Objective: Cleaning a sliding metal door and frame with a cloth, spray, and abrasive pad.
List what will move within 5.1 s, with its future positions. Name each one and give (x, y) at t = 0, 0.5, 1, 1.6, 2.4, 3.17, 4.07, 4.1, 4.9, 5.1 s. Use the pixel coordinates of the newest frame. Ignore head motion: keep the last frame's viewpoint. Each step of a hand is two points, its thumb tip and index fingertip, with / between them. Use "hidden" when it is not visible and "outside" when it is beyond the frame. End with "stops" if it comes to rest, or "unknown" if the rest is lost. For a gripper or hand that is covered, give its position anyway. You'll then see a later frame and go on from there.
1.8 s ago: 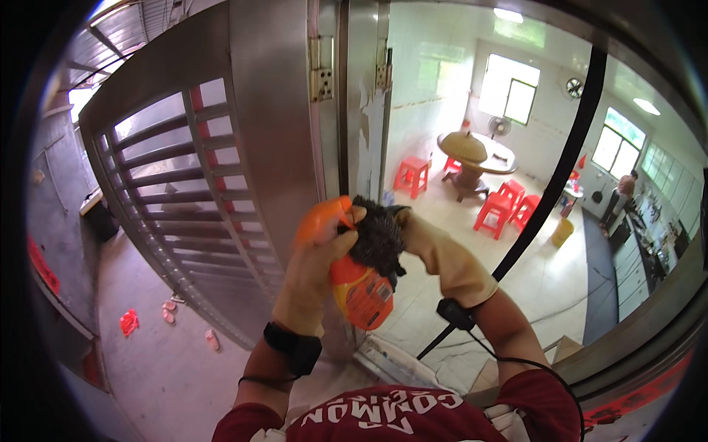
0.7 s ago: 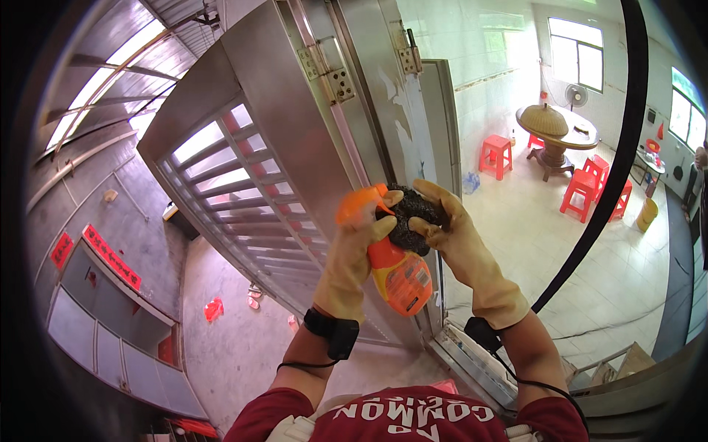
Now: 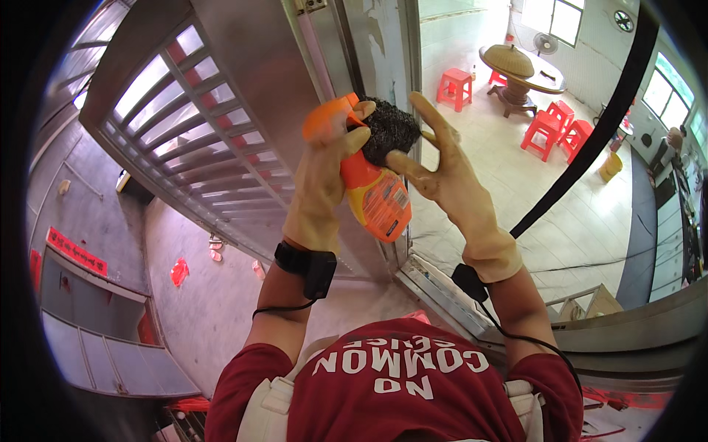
orange spray bottle: (365, 180) (379, 190) (385, 184) (380, 141) (344, 129) (330, 34) outside outside (172, 161) (174, 207)
steel wool scouring pad: (389, 130) (408, 143) (395, 132) (421, 84) hidden hidden outside outside hidden outside
dark gray cloth: hidden hidden hidden hidden (354, 101) (345, 2) outside outside (220, 191) (205, 241)
left hand: (364, 128)/(367, 104) (384, 146)/(392, 117) (385, 130)/(382, 113) (378, 75)/(383, 52) (333, 54)/(331, 34) outside unknown
right hand: (399, 150)/(420, 102) (409, 134)/(407, 122) (389, 172)/(400, 125) (440, 64)/(457, 70) unknown

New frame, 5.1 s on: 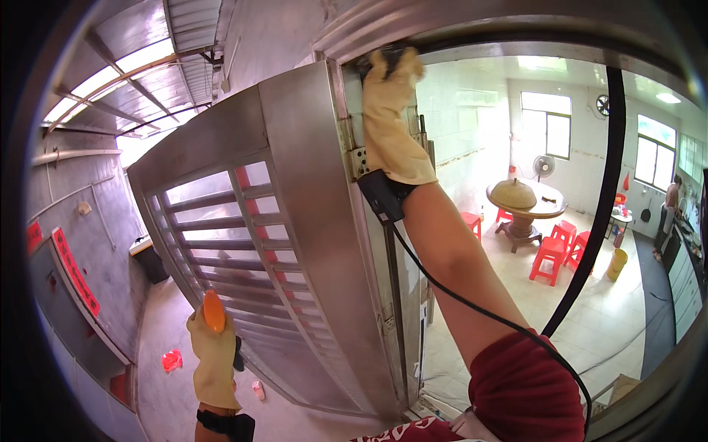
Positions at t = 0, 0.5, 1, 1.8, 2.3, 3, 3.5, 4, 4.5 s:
orange spray bottle: (214, 314) (212, 326) (266, 311) (381, 320) (487, 313) hidden (705, 241) (564, 320) (533, 327)
steel wool scouring pad: (382, 60) (363, 72) (443, 43) hidden hidden hidden hidden hidden hidden
dark gray cloth: (238, 354) (243, 362) (294, 342) (396, 349) (511, 325) hidden hidden (570, 341) (545, 339)
left hand: (224, 312)/(210, 294) (224, 324)/(213, 310) (274, 310)/(265, 298) (392, 319)/(396, 308) (524, 267)/(520, 238) unknown
right hand: (380, 53)/(413, 47) (362, 61)/(375, 51) (420, 32)/(442, 36) unknown

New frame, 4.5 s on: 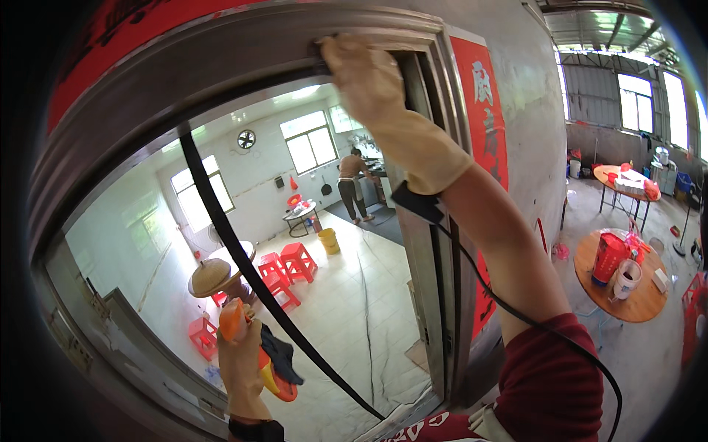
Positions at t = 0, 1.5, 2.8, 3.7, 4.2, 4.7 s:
orange spray bottle: (262, 359) (272, 369) (282, 369) (276, 389) (289, 382) (287, 389)
steel wool scouring pad: (329, 51) (323, 16) (431, 34) (435, 32) (446, 39) (326, 35)
dark gray cloth: (279, 356) (290, 362) (303, 357) (299, 380) (306, 370) (306, 377)
left hand: (256, 321)/(240, 305) (267, 327)/(253, 312) (272, 332)/(258, 318) (266, 351)/(252, 335) (273, 346)/(263, 332) (280, 359)/(269, 343)
right hand: (360, 46)/(350, 41) (336, 17)/(331, 4) (426, 46)/(423, 27) (423, 39)/(427, 33) (434, 40)/(439, 31) (333, 40)/(335, 24)

